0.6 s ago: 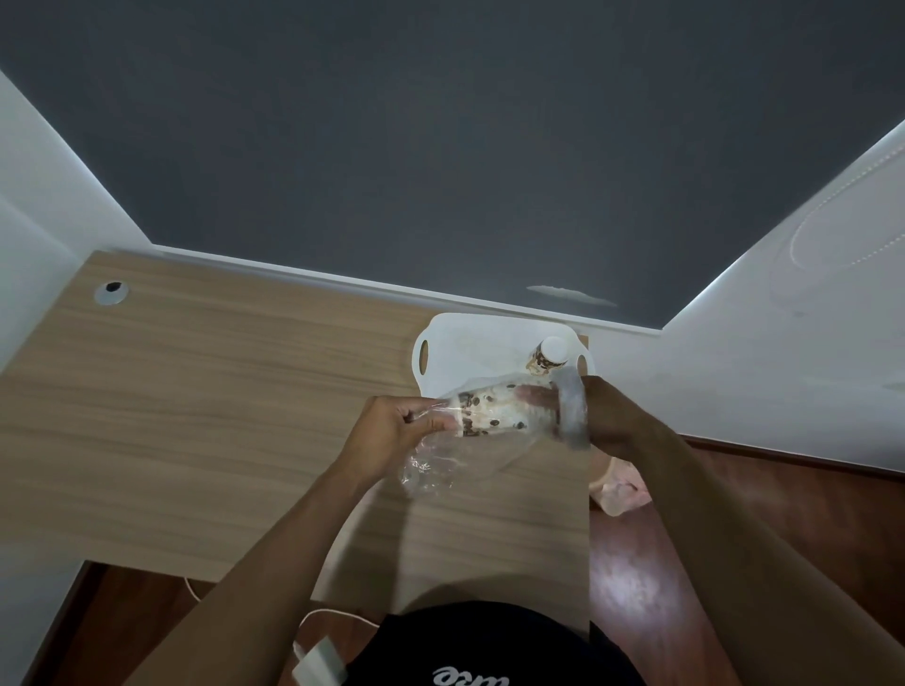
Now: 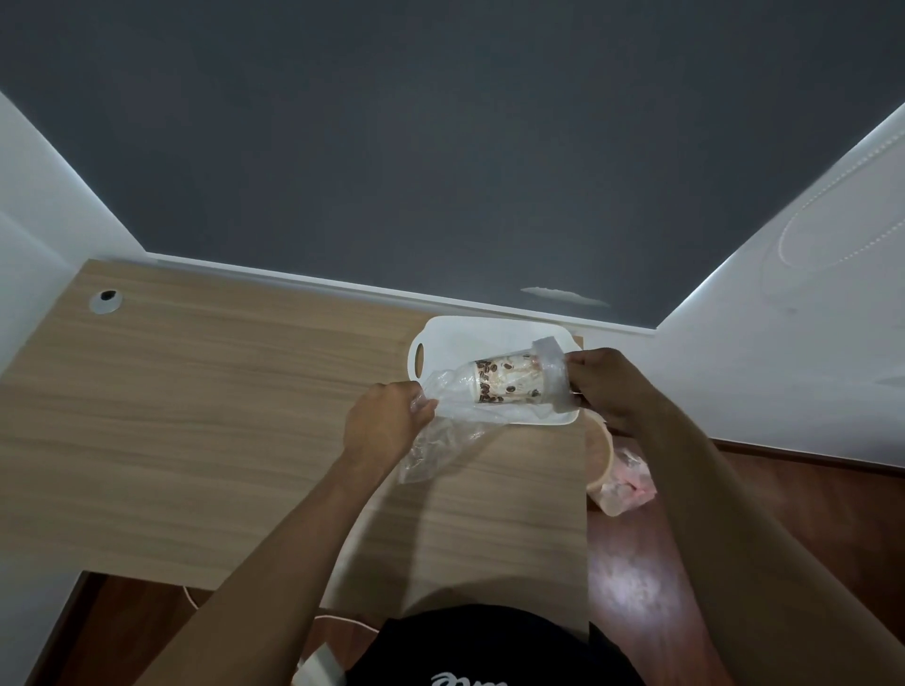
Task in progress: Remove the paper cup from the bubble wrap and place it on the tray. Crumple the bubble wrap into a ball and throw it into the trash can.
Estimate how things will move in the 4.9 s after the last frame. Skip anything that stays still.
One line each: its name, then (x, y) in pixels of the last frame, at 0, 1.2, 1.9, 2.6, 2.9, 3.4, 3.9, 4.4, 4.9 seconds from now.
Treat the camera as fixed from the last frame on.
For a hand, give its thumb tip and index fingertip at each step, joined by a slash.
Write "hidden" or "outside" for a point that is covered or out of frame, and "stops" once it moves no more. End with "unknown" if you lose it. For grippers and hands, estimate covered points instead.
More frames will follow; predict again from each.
stack of patterned paper cups: (515, 379) (492, 391) (528, 370) (551, 349) stops
clear plastic wrap sleeve: (460, 406) (445, 408) (470, 340) (479, 362) (497, 385) (488, 409) (488, 457) (589, 456) (689, 445)
left hand: (434, 397)/(416, 408) (442, 385)/(453, 401) (476, 368)/(484, 359) (469, 397)/(481, 388) (479, 427)/(492, 416) (462, 451)/(443, 447) (518, 367)/(516, 371) (598, 382)/(591, 361) (670, 465)/(652, 454)
right hand: (563, 375)/(567, 392) (522, 380)/(513, 378) (498, 389)/(526, 358) (544, 341)/(583, 332) (552, 320)/(577, 301) (552, 335)/(553, 351) (556, 344)/(545, 336) (596, 433)/(588, 437) (708, 436)/(697, 437)

